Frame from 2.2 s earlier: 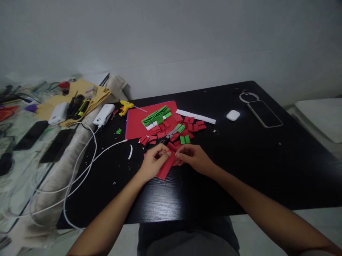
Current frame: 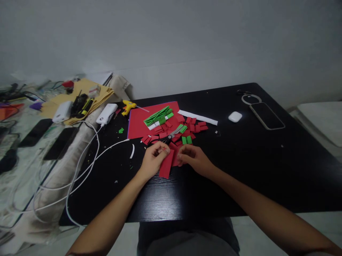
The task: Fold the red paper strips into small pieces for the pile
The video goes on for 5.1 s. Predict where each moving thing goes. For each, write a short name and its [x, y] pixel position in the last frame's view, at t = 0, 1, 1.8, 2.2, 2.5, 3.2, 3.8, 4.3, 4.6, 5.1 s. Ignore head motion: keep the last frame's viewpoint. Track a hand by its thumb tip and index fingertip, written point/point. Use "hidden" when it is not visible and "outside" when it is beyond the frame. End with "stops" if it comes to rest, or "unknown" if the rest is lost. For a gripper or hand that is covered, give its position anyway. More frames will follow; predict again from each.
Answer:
red paper strip: [166, 164] [182, 164] [176, 158] [171, 153] [171, 153] [180, 163] [180, 165] [171, 153] stops
left hand: [170, 148]/[168, 153] [176, 151]/[172, 155] [168, 147]/[166, 151] [163, 142]/[162, 146] [166, 143]/[164, 145] [176, 151]/[174, 154] [179, 154]/[175, 159] [166, 143]/[163, 148] [163, 142]/[161, 147] [163, 141]/[162, 146]

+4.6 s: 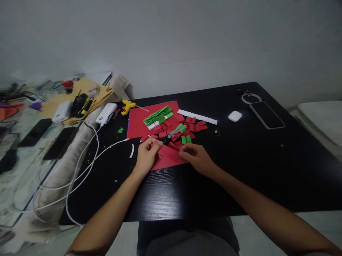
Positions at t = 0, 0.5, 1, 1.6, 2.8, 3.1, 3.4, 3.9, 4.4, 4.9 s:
red paper strip: [170, 153] [170, 153] [170, 151] [177, 160] [177, 169] [178, 170] [179, 170] [182, 159] [186, 152] [179, 166]
left hand: [162, 142]/[160, 147] [162, 141]/[162, 146] [164, 141]/[162, 145] [173, 149]/[170, 152] [177, 153]/[173, 158] [176, 153]/[173, 157] [176, 153]/[174, 156] [179, 158]/[175, 164] [176, 160]/[173, 164] [175, 152]/[172, 156]
right hand: [179, 153]/[180, 156] [179, 153]/[181, 154] [179, 153]/[181, 153] [177, 155]/[178, 157] [175, 155]/[175, 157] [175, 155]/[176, 157] [175, 155]/[177, 157] [182, 144]/[183, 146] [187, 138]/[188, 139] [177, 152]/[179, 151]

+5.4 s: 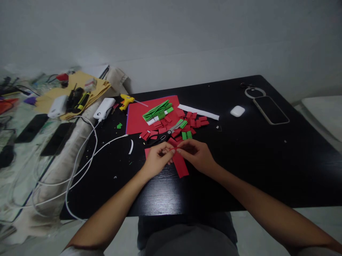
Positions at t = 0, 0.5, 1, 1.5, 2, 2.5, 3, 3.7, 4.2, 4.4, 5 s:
red paper strip: [180, 164] [181, 163] [181, 163] [183, 164] [182, 162] [182, 163] [184, 158] stops

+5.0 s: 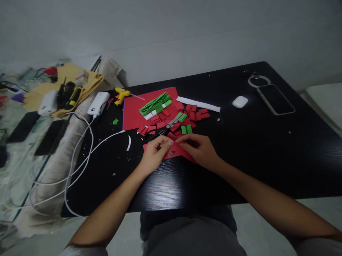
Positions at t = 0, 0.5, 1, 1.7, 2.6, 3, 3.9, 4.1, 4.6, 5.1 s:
red paper strip: [183, 152] [184, 154] [184, 155] [182, 153] [185, 155] [185, 155] [179, 159] stops
right hand: [179, 143]/[176, 143] [177, 143]/[176, 144] [177, 144]/[175, 145] [175, 150]/[175, 144] [177, 146]/[176, 146] [177, 146]/[176, 146] [176, 145]/[176, 146] stops

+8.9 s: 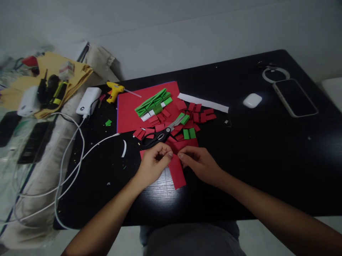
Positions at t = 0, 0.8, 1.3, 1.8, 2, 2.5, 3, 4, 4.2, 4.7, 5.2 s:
red paper strip: [177, 172] [176, 171] [178, 174] [179, 175] [178, 173] [173, 170] [172, 166] stops
left hand: [172, 152]/[171, 157] [173, 152]/[170, 156] [174, 153]/[173, 157] [175, 153]/[173, 158] [176, 154]/[174, 156] [177, 156]/[175, 158] [175, 154]/[177, 152] [171, 156]/[176, 156] stops
right hand: [178, 156]/[178, 161] [176, 160]/[174, 160] [177, 158]/[176, 161] [177, 159]/[178, 161] [176, 158]/[178, 159] [178, 156]/[179, 155] [178, 155]/[178, 151] [178, 152]/[177, 154] stops

